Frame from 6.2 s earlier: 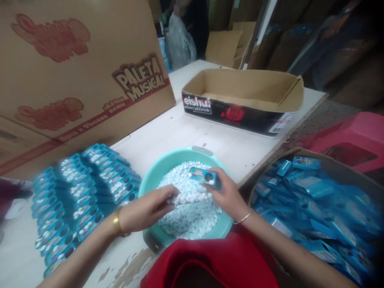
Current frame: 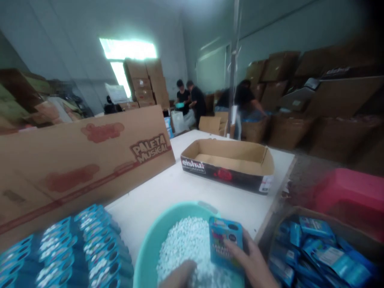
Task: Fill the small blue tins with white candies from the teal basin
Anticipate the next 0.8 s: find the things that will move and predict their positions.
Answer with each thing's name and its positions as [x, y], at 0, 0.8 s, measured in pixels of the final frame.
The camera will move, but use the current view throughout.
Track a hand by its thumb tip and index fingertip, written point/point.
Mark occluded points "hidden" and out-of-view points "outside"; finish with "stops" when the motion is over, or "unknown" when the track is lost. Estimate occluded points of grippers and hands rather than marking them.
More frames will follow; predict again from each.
small blue candy tin: [227, 243] [203, 246]
left hand: [193, 281]/[195, 263] [170, 256]/[180, 247]
right hand: [225, 235]/[225, 224] [214, 258]/[200, 239]

